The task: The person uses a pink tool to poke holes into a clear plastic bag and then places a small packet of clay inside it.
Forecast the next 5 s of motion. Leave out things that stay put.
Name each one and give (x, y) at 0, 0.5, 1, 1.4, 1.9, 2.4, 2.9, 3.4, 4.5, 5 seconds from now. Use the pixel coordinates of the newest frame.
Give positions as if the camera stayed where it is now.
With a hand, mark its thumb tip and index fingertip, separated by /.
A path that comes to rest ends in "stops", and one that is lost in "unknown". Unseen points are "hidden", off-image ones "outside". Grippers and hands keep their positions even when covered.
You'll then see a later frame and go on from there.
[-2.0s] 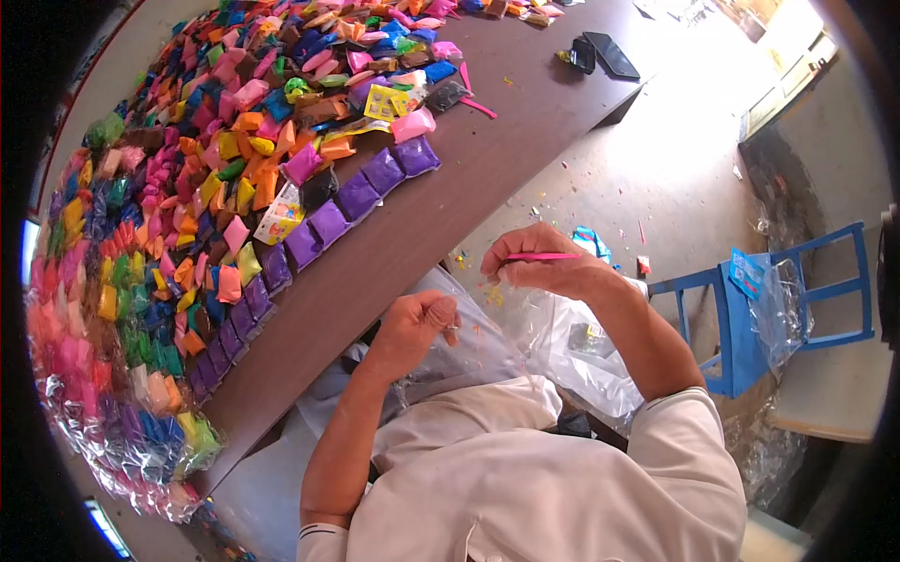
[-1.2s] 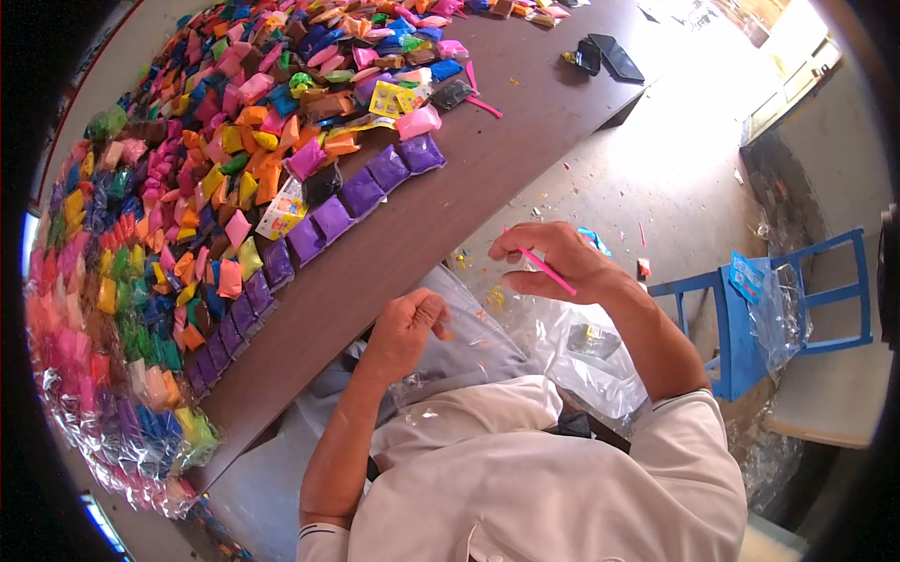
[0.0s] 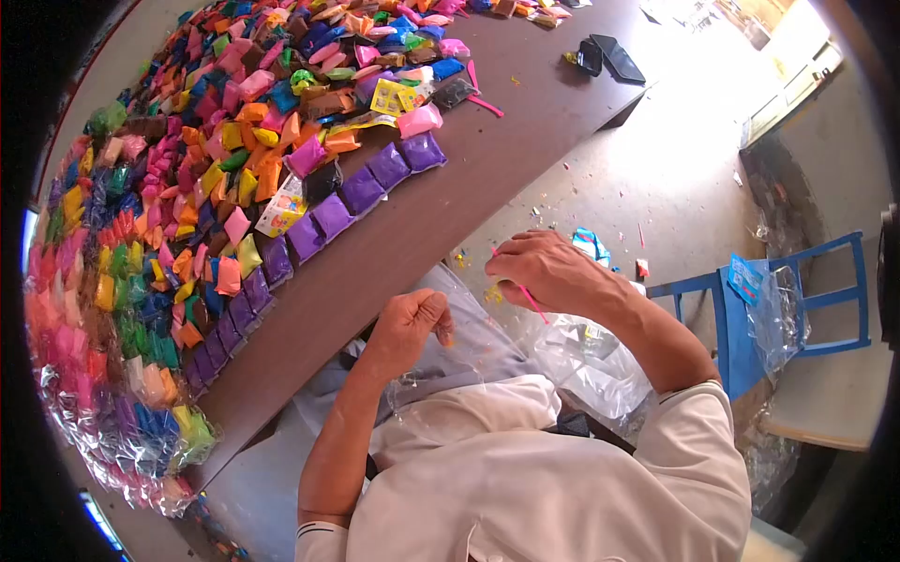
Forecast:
pink plastic tool: (525, 292) (553, 271) (552, 264) (558, 269) (562, 261) (565, 263) (556, 270) (551, 273) (540, 288) (536, 307)
left hand: (446, 295)/(446, 327) (437, 298)/(438, 329) (443, 301)/(439, 314) (448, 297)/(432, 298) (469, 300)/(451, 293) (486, 291)/(472, 291) (481, 300)/(465, 296) (482, 303)/(469, 299) (480, 298)/(465, 298) (481, 294)/(463, 293)
right hand: (512, 290)/(502, 277) (494, 269)/(504, 274) (495, 267)/(500, 278) (497, 265)/(507, 282) (503, 260)/(512, 284) (503, 271)/(520, 292) (503, 290)/(519, 302) (507, 280)/(505, 276) (513, 291)/(507, 278) (511, 295)/(514, 282)

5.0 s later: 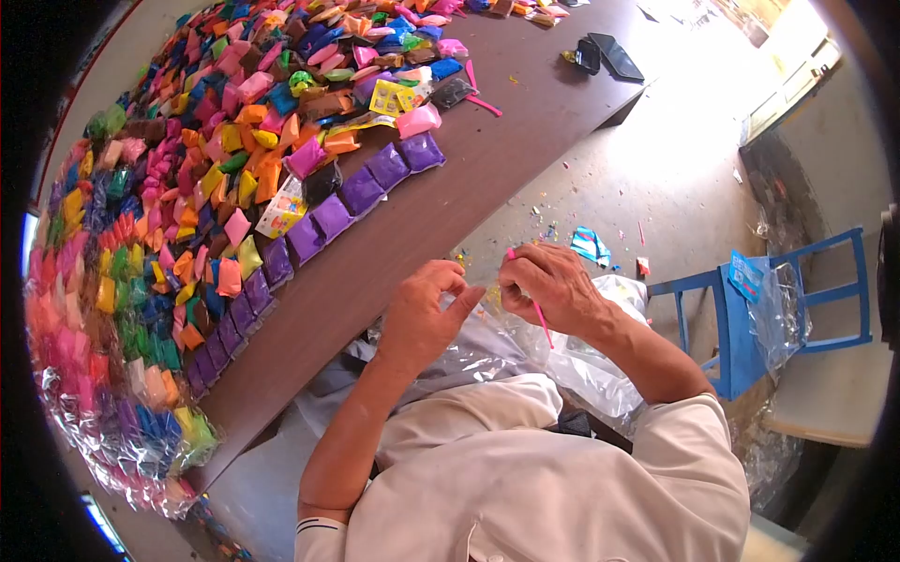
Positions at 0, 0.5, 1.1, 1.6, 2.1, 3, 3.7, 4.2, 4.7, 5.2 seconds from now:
pink plastic tool: (536, 305) (554, 288) (551, 282) (587, 251) (551, 267) (542, 235) (466, 333) (560, 218) (506, 301) (597, 208)
clear plastic bag: (481, 344) (488, 337) (488, 338) (495, 332) (488, 330) (478, 316) (444, 309) (490, 298) (475, 306) (524, 277)
left hand: (481, 293)/(463, 292) (481, 294)/(460, 299) (483, 298)/(464, 301) (478, 295)/(462, 299) (465, 288)/(457, 306) (453, 281)/(445, 303) (437, 253)/(444, 287) (452, 277)/(454, 304) (455, 247)/(466, 276) (479, 238)/(482, 282)
right hand: (510, 293)/(514, 281) (513, 283)/(518, 274) (504, 295)/(501, 290) (558, 222)/(571, 217) (505, 296)/(490, 291) (492, 249)/(489, 252) (435, 296)/(445, 291) (514, 207)/(512, 217) (486, 264)/(492, 270) (558, 188)/(562, 209)

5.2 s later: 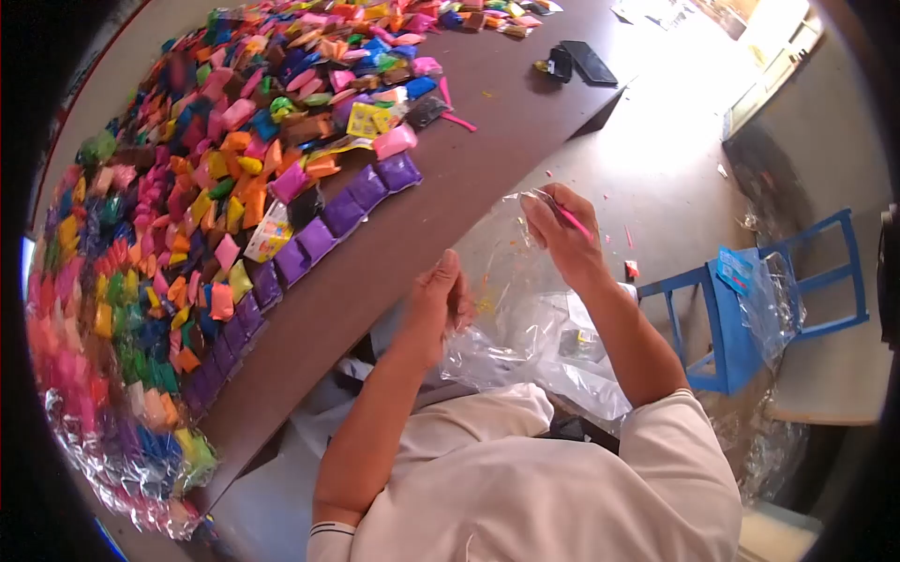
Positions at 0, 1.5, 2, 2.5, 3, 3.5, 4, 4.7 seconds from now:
pink plastic tool: (568, 216) (470, 360) (475, 367) (582, 215) (548, 246) (496, 288) (479, 305) (575, 204)
clear plastic bag: (499, 288) (458, 308) (454, 310) (484, 299) (479, 298) (458, 306) (459, 317) (474, 275)
left hand: (453, 254)/(459, 295) (453, 260)/(464, 281) (464, 269)/(471, 294) (412, 267)/(408, 312) (439, 277)/(443, 297) (472, 287)/(482, 296) (443, 272)/(453, 300) (395, 245)/(400, 295)
right hand: (528, 200)/(534, 219) (437, 342)/(449, 336) (432, 343)/(443, 343) (530, 218)/(538, 221) (496, 246)/(491, 223) (470, 268)/(486, 247) (455, 312)/(453, 291) (527, 199)/(518, 203)

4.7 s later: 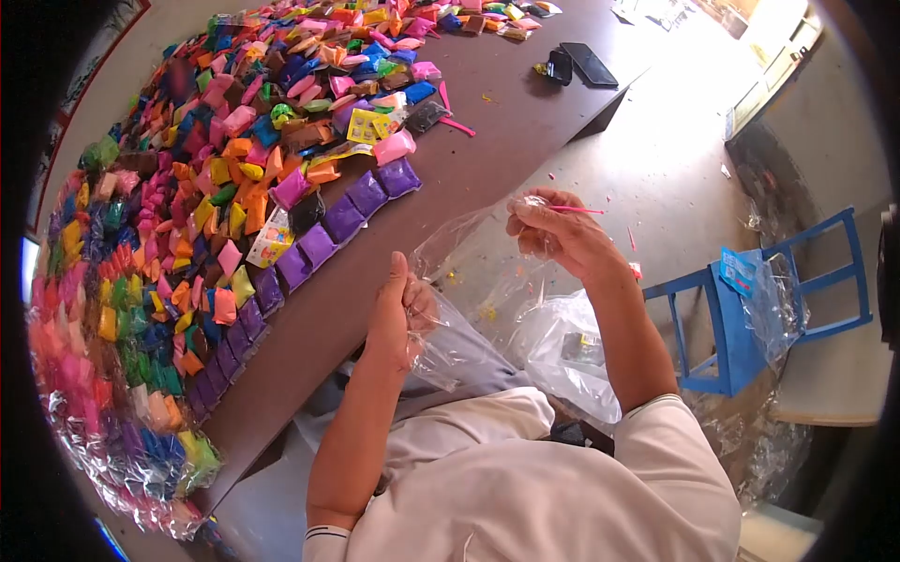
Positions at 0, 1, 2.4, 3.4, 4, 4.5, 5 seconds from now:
pink plastic tool: (572, 209) (589, 216) (593, 169) (575, 199) (559, 177) (473, 245) (442, 346)
clear plastic bag: (471, 281) (485, 281) (468, 192) (459, 225) (469, 219) (440, 239) (421, 292)
left hand: (394, 252)/(399, 301) (416, 252)/(410, 295) (363, 183)/(372, 237) (362, 208)/(373, 258) (380, 212)/(391, 263) (420, 222)/(435, 242) (399, 238)/(436, 261)
right hand: (524, 205)/(516, 209) (543, 238)/(536, 218) (555, 142)/(546, 134) (542, 201)/(547, 196) (528, 160)/(523, 148) (440, 217)/(450, 216) (416, 330)/(429, 326)

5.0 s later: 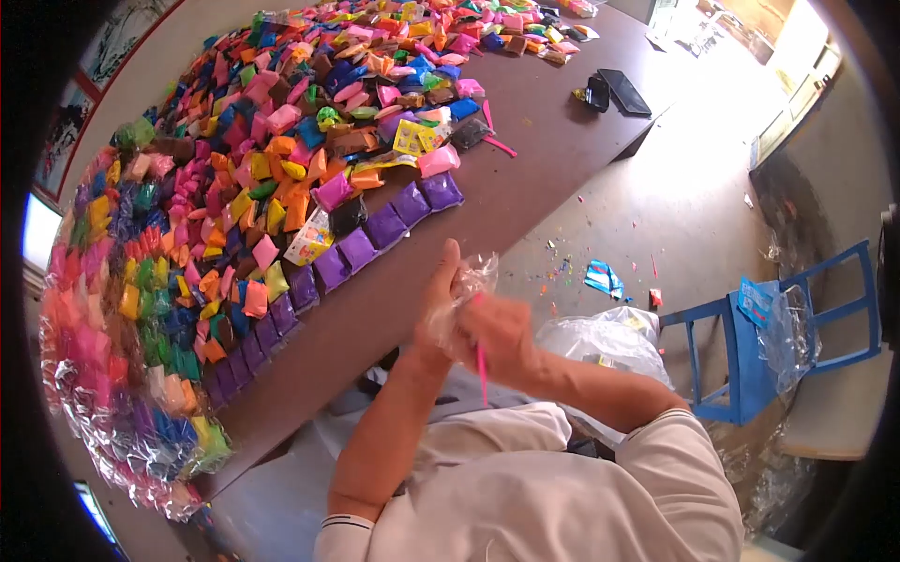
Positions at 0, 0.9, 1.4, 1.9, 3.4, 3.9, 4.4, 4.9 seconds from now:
pink plastic tool: (481, 354) (576, 263) (656, 220) (655, 233) (642, 232) (634, 267) (606, 277) (613, 285)
clear plastic bag: (463, 302) (492, 304) (552, 253) (537, 280) (505, 276) (499, 281) (486, 275) (490, 279)
left hand: (444, 250)/(478, 274) (426, 261)/(427, 306) (462, 244)/(455, 288) (465, 237)/(451, 281) (439, 256)/(429, 300) (422, 259)/(415, 305) (397, 264)/(396, 309) (392, 261)/(393, 308)
right hand: (457, 338)/(471, 335) (543, 248)/(538, 230) (613, 181)/(613, 178) (609, 244)/(609, 234) (606, 190)/(608, 194) (595, 252)/(605, 281) (575, 281)/(565, 281) (581, 291)/(580, 300)

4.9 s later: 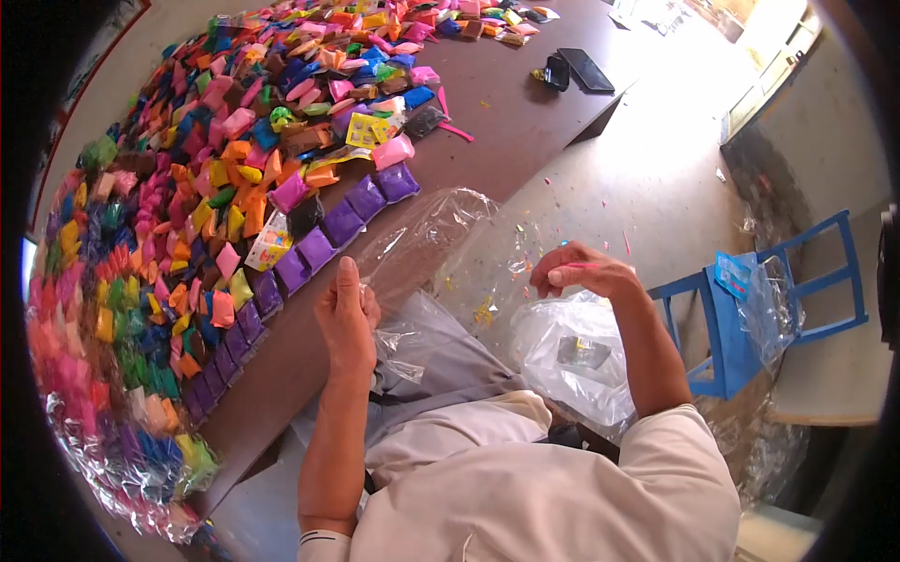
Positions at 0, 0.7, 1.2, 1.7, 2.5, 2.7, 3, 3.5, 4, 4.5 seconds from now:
pink plastic tool: (579, 267) (607, 238) (570, 261) (563, 262) (554, 259) (554, 261) (565, 258) (556, 258) (517, 298) (511, 310)
clear plastic bag: (447, 270) (418, 268) (430, 268) (429, 271) (421, 278) (421, 281) (417, 286) (420, 286) (421, 290) (413, 291)
left hand: (344, 259)/(351, 308) (317, 270)/(326, 317) (327, 270)/(335, 317) (326, 275)/(334, 323) (317, 284)/(327, 324) (319, 288)/(326, 329) stops
right hand: (546, 276)/(546, 284) (565, 223)/(561, 241) (523, 252)/(517, 260) (526, 254)/(517, 260) (511, 254)/(510, 261) (520, 260)/(512, 264) (523, 258)/(513, 266) (516, 259)/(511, 264) (475, 309)/(470, 309) (473, 322)/(467, 324)

